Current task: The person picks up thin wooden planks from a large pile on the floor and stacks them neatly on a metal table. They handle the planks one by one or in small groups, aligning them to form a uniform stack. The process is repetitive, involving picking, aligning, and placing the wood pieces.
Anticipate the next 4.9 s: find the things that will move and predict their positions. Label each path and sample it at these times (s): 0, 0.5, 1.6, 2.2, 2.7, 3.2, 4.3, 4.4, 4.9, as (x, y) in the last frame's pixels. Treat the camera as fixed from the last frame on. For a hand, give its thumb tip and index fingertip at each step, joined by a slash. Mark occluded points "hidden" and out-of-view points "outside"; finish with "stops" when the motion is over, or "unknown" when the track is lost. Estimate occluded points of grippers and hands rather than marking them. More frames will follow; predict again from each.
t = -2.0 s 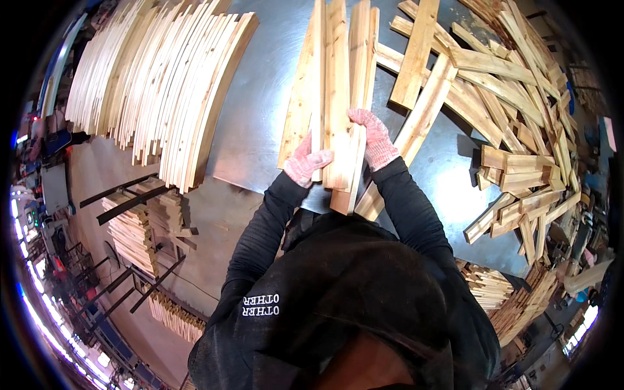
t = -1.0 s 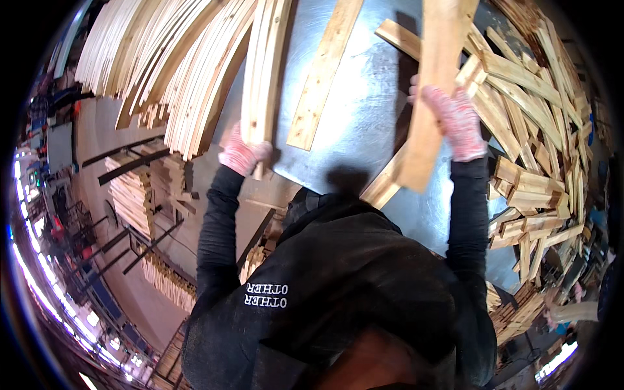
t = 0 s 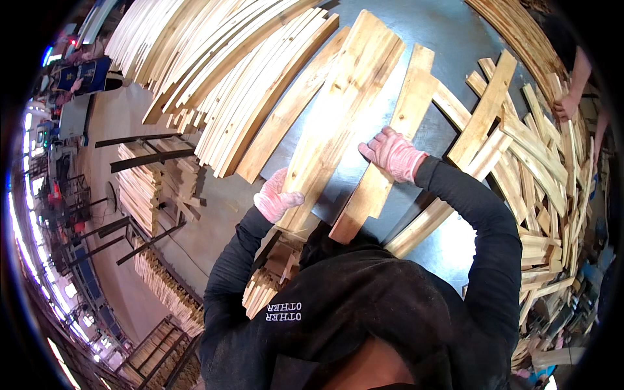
bundle of pale planks: (336, 117) (360, 128) (298, 103) stops
tan wooden plank: (388, 156) (400, 146) (394, 149) (383, 161) (385, 152) (356, 168) hidden hidden hidden
knotty yellow plank: (409, 93) (409, 93) (411, 109) (405, 142) (410, 146) (374, 135) hidden hidden hidden
pale plank with brown streak: (458, 190) (458, 190) (468, 203) (467, 187) hidden hidden hidden hidden hidden
light wooden plank: hidden hidden hidden hidden (513, 150) (489, 174) (472, 174) (473, 174) (450, 175)
left hand: (299, 194)/(295, 169) (313, 176)/(314, 168) (374, 183)/(365, 141) (390, 175)/(392, 167) (394, 180)/(386, 166) (365, 147)/(376, 149) (418, 183)/(396, 143) (417, 182)/(396, 143) (332, 143)/(325, 133)
right hand: (385, 163)/(367, 143) (345, 128)/(371, 119) (445, 196)/(469, 201) (432, 142)/(441, 141) (502, 141)/(528, 159) (485, 179)/(490, 181) (470, 175)/(474, 161) (472, 176)/(476, 162) (485, 158)/(473, 154)

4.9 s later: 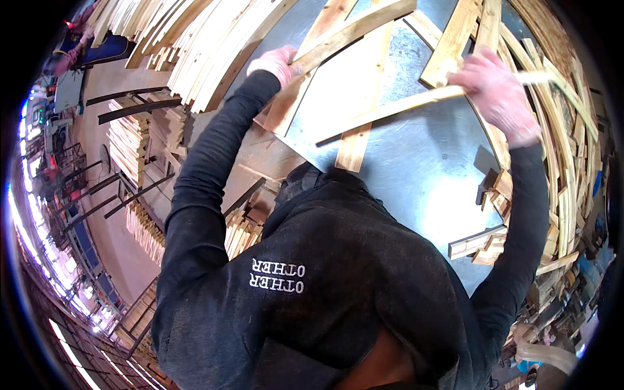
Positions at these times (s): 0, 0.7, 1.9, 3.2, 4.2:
long pale plank: hidden (482, 106) (426, 163) stops
bundle of knotty planks: hidden hidden (415, 73) (397, 80) (345, 49)
small bundle of long planks: (327, 47) (285, 38) (271, 60) stops
left hand: (302, 66)/(295, 58) (264, 98)/(249, 82) (394, 68)/(369, 43) (385, 95)/(377, 77) (342, 104)/(315, 77)
right hand: (471, 83)/(455, 75) (439, 64)/(475, 58) (402, 144)/(404, 129) (375, 130)/(394, 117) (433, 15)/outside

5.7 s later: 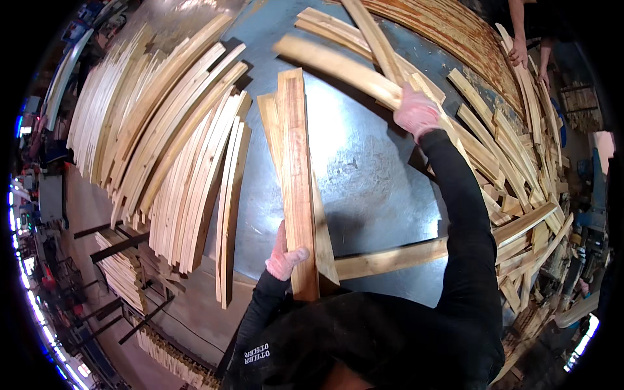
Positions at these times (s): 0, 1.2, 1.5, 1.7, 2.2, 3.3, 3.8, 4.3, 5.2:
bundle of knotty planks: (295, 185) (301, 151) (304, 162) (310, 158) (311, 174) (269, 181) (246, 190) (257, 201) (232, 187)
brownish wooden plank: (295, 175) (310, 152) hidden hidden hidden hidden hidden hidden hidden
light wooden plank: (351, 73) (341, 185) (354, 184) (331, 169) (325, 160) hidden hidden hidden hidden
small bundle of long planks: (231, 205) (231, 205) (231, 205) (231, 205) (231, 205) (229, 195) (136, 269) (173, 250) (319, 148)
left hand: (301, 251)/(286, 218) (311, 187)/(268, 163) (316, 200)/(273, 169) (313, 210)/(273, 181) (311, 231)/(281, 196) (232, 262)/(215, 256) (175, 321)/(166, 307) (221, 302)/(221, 283) (323, 195)/(312, 188)
right hand: (402, 109)/(405, 86) (316, 246)/(315, 235) (340, 213)/(338, 215) (316, 199)/(337, 184) (343, 196)/(331, 195) (260, 228)/(292, 195) (258, 227)/(251, 214) (264, 90)/(271, 70) (337, 254)/(355, 225)

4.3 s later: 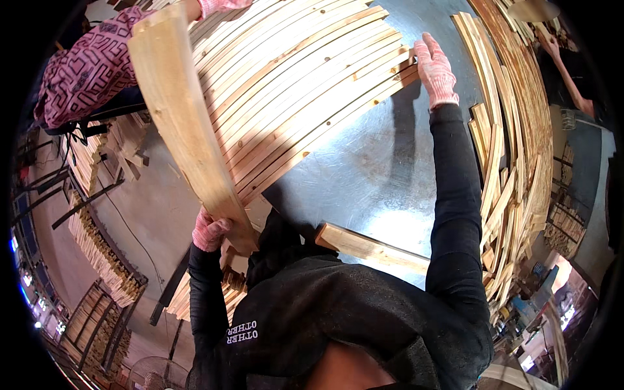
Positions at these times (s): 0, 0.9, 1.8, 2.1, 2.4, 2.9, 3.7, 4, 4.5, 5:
long pale plank: (380, 252) (380, 252) (464, 219) hidden hidden hidden hidden hidden hidden hidden
bundle of knotty planks: (317, 127) (315, 99) stops
small bundle of long planks: (185, 132) (428, 133) (381, 155) (393, 167) (371, 158) (354, 150) (364, 162) (360, 158) (333, 134) (331, 148)
yellowish wooden plank: hidden hidden (529, 287) (529, 287) (527, 283) (454, 254) (454, 296) (456, 273) (460, 248) (457, 239)
tan plank with reddish grain: hidden hidden hidden (499, 189) (492, 181) (417, 192) (423, 229) (422, 207) (421, 188) (420, 190)
left hand: (224, 223)/(227, 198) (407, 168)/(394, 154) (363, 236)/(364, 190) (366, 228)/(364, 204) (344, 210)/(330, 192) (339, 204)/(319, 184) (337, 222)/(332, 196) (339, 222)/(334, 198) (312, 201)/(291, 180) (393, 238)/(376, 243)
right hand: (414, 45)/(424, 34) (395, 227)/(423, 211) (439, 269)/(468, 255) (472, 217)/(497, 213) (467, 225)/(488, 214) (398, 217)/(413, 199) (414, 260)/(393, 234) (412, 237)/(390, 226) (410, 220)/(392, 204) (418, 210)/(422, 190)

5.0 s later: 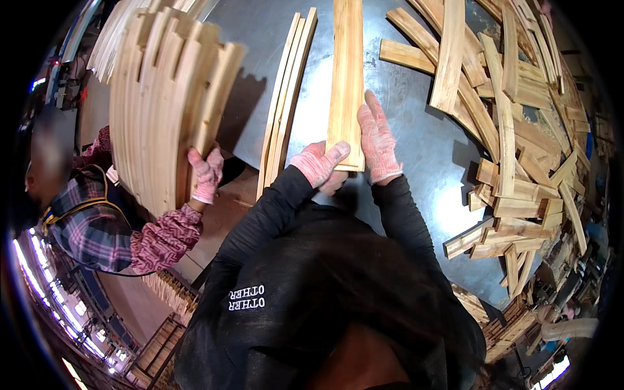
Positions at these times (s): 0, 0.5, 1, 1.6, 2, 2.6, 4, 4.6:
small bundle of long planks: (285, 97) (285, 97) (285, 97) (285, 97) (285, 97) (285, 97) (182, 101) (99, 197)
yellowish wooden plank: (346, 83) (331, 53) (313, 38) outside (249, 3) hidden hidden hidden
tan plank with reddish grain: (355, 90) (355, 80) (375, 82) (376, 84) (374, 81) (356, 41) hidden hidden
left hand: (346, 146)/(342, 163) (290, 115)/(300, 145) (284, 89)/(312, 86) (245, 26)/(238, 8) (240, 62)/(228, 63) (305, 37)/(316, 35) (228, 138)/(222, 121) (115, 195)/(112, 206)
right hand: (363, 109)/(371, 95) (363, 92)/(335, 94) (373, 115)/(360, 110) (365, 131)/(365, 120) (358, 140)/(364, 125) (337, 86)/(340, 76) (276, 119)/(283, 111) (169, 142)/(174, 128)

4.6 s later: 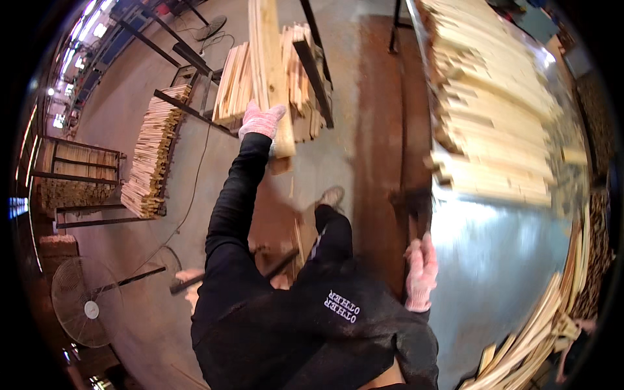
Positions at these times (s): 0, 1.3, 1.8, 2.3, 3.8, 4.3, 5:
wide pale plank: hidden (505, 366) (489, 379) (503, 332) (512, 333) stops
orange-tan wooden plank: hidden (524, 349) (498, 376) (504, 340) (514, 314) stops
tan wooden plank: (481, 380) (481, 380) (481, 380) (481, 380) (485, 301) (486, 305) (480, 315)
reddish-brown wooden plank: hidden (531, 331) (531, 331) (531, 331) (531, 331) (524, 342) (465, 310)
left hand: (278, 108)/(254, 101) (438, 340)/(445, 334) (460, 384)/(454, 379) (449, 355)/(448, 350) (427, 340)/(424, 335) (441, 342)/(437, 334) (445, 343)/(442, 335)
right hand: (415, 248)/(424, 233) (461, 381)/outside (478, 381)/(485, 386) (462, 368)/(472, 365) (525, 341)/(533, 345) (485, 363)/(495, 361) (472, 351)/(474, 342)

